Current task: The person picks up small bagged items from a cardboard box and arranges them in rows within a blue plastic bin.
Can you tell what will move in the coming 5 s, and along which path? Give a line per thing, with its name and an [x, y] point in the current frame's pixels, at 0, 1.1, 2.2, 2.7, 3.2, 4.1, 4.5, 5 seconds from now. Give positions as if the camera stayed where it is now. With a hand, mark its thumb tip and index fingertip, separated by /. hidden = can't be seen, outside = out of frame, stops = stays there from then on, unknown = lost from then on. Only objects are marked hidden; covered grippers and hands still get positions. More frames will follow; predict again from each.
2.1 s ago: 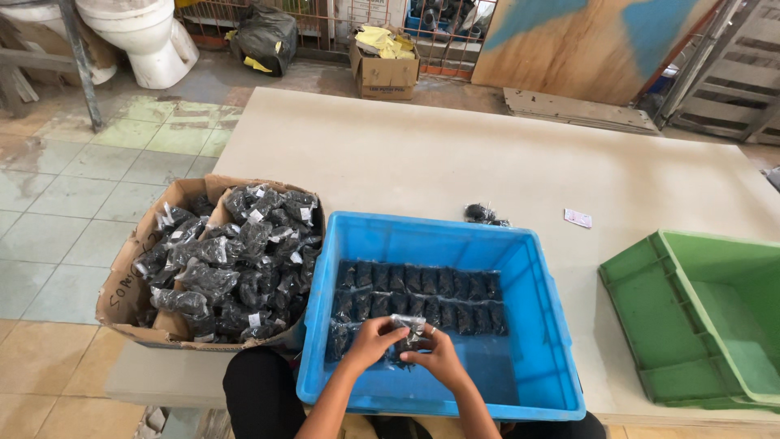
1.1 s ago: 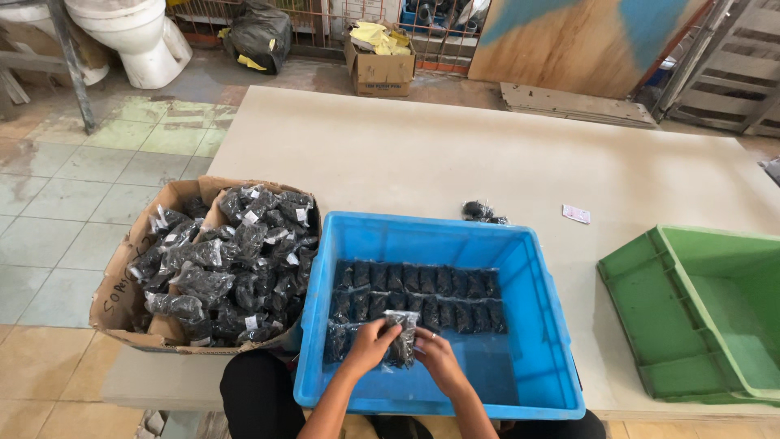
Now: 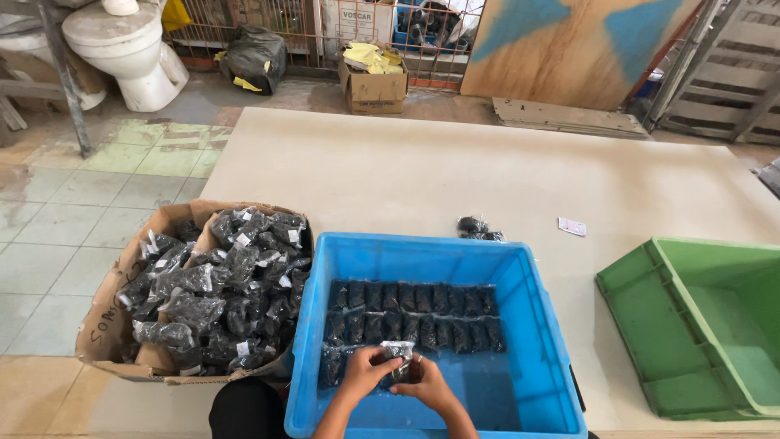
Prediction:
black item in clear plastic bag: [397, 362] [387, 319] [390, 331] [389, 348] [399, 362] [399, 345] [393, 360] [395, 362]
left hand: [404, 365]/[400, 363] [398, 318]/[394, 321] [395, 371]/[389, 340] [396, 392]/[394, 348] [396, 406]/[396, 358] [408, 371]/[401, 338] [406, 355]/[401, 353] [414, 384]/[398, 357]
right hand: [389, 392]/[393, 367] [377, 356]/[389, 318] [399, 372]/[402, 328] [414, 403]/[403, 344] [409, 341]/[407, 342] [397, 371]/[400, 323] [387, 365]/[389, 335] [381, 370]/[392, 335]

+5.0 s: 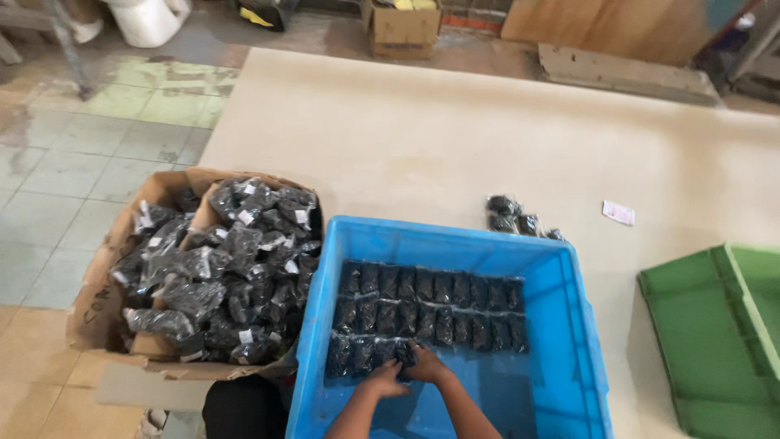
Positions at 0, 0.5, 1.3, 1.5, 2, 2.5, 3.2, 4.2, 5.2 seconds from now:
black item in clear plastic bag: [405, 357] [398, 373] stops
black item in clear plastic bag: hidden hidden [216, 318] [213, 318] [302, 305] [406, 355] stops
left hand: [426, 400]/[408, 361] [335, 330]/[339, 321] [231, 318]/[216, 301] [228, 323]/[219, 303] [277, 312]/[293, 309] [407, 345]/[416, 339] [414, 381]/[411, 351] [406, 375]/[409, 352] [406, 373]/[407, 345]
right hand: [390, 377]/[403, 334] [363, 346]/[366, 322] [219, 320]/[213, 306] [216, 319]/[215, 319] [305, 327]/[326, 289] [421, 347]/[411, 347] [433, 349]/[429, 354] [401, 402]/[416, 362] [423, 356]/[418, 357]

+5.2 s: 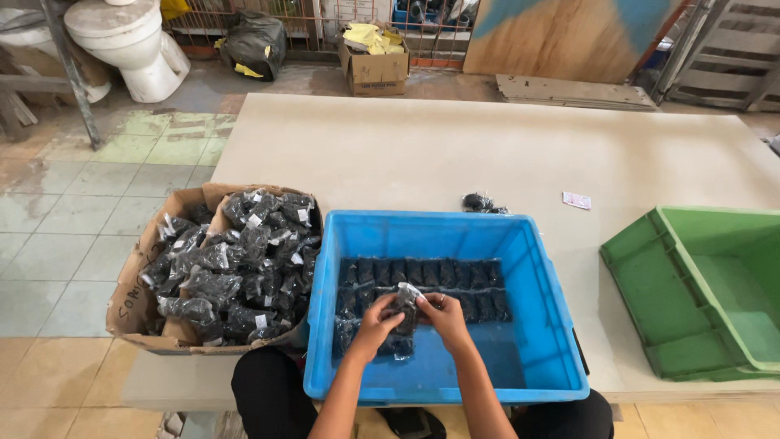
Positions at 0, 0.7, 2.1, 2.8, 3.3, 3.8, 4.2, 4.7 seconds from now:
black item in clear plastic bag: [405, 310] [398, 319] [400, 320] [390, 294] [391, 289] [404, 314] [413, 313] [394, 306]
left hand: [405, 319]/[405, 300] [396, 317]/[403, 309] [398, 314]/[399, 307] [383, 282]/[387, 281] [385, 284]/[381, 277] [399, 303]/[407, 303] [396, 307]/[398, 295] [385, 302]/[397, 300]
right hand: [418, 305]/[415, 308] [413, 304]/[409, 308] [422, 297]/[419, 314] [413, 316]/[411, 333] [396, 340]/[390, 364] [409, 323]/[409, 333] [425, 321]/[422, 312] [394, 325]/[395, 300]

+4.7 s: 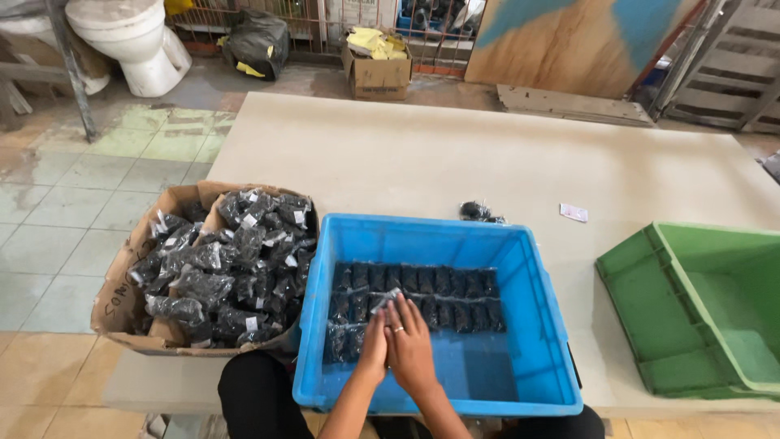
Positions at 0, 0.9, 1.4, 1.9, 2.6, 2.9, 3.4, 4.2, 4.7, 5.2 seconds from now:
black item in clear plastic bag: [388, 313] [379, 326] [392, 318] [393, 311] [394, 319] [392, 318] [406, 317] [418, 319] [429, 332] [413, 329]
left hand: [379, 310]/[391, 308] [363, 308]/[378, 308] [379, 304]/[389, 296] [393, 299]/[392, 298] [394, 295]/[394, 300] [389, 293]/[389, 295] [415, 301]/[409, 292] [426, 323]/[424, 321] [415, 329]/[418, 319] [403, 373]/[415, 339]
right hand: [387, 333]/[389, 308] [399, 339]/[392, 346] [394, 345]/[394, 326] [395, 338]/[402, 322] [405, 346]/[402, 331] [411, 345]/[403, 350] [408, 335]/[405, 335] [415, 336]/[420, 325] [429, 344]/[431, 334] [407, 339]/[415, 334]

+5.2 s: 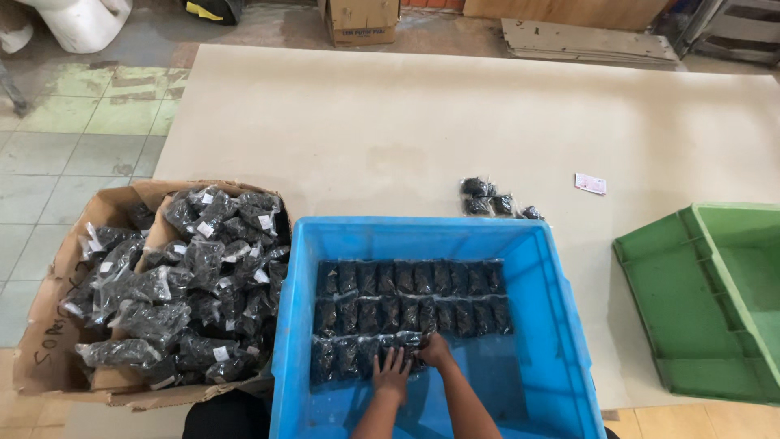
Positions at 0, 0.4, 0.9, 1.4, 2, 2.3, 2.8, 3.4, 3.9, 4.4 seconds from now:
black item in clear plastic bag: [412, 351] [410, 356] [408, 374] stops
black item in clear plastic bag: hidden hidden hidden hidden [200, 346] [252, 328] [413, 354] [415, 371] [391, 357] [396, 365]
left hand: [403, 411]/[415, 363] [413, 392]/[412, 376] [275, 334]/[284, 324] [195, 363]/[186, 327] [200, 359]/[194, 347] [251, 352]/[234, 334] [410, 379]/[402, 349] [389, 375]/[389, 393] [352, 371]/[372, 359] [386, 385]/[382, 373]
right hand: [405, 358]/[414, 350] [408, 359]/[426, 342] [293, 332]/[296, 311] [190, 342]/[184, 329] [206, 355]/[211, 343] [255, 335]/[265, 309] [440, 337]/[432, 340] [449, 355]/[452, 377] [432, 367]/[426, 363] [426, 360]/[415, 355]

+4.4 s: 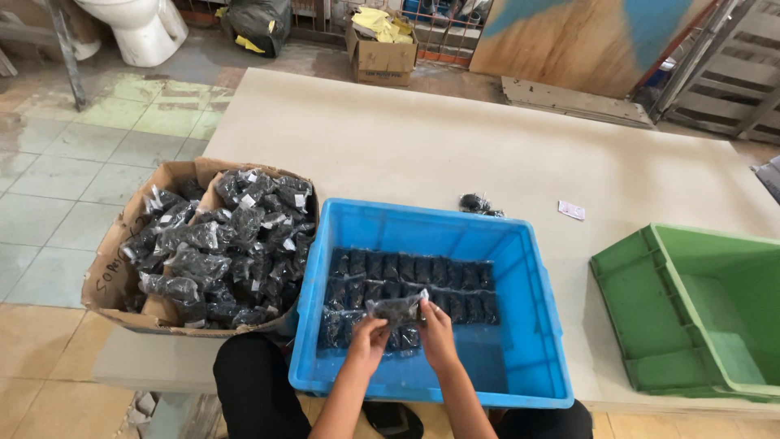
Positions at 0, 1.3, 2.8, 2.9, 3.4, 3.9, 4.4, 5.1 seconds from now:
black item in clear plastic bag: [399, 310] [407, 318] [404, 326] [404, 326] [399, 329] [396, 317] stops
left hand: [389, 323]/[387, 314] [409, 331]/[407, 330] [410, 337]/[407, 327] [412, 339]/[408, 334] [406, 336]/[404, 335] [400, 328]/[398, 321] stops
right hand: [424, 308]/[414, 306] [415, 318]/[411, 313] [407, 321]/[408, 324] [407, 321]/[414, 328] [404, 321]/[406, 324] [402, 325]/[399, 318] [401, 323]/[402, 304] [395, 338]/[402, 306]

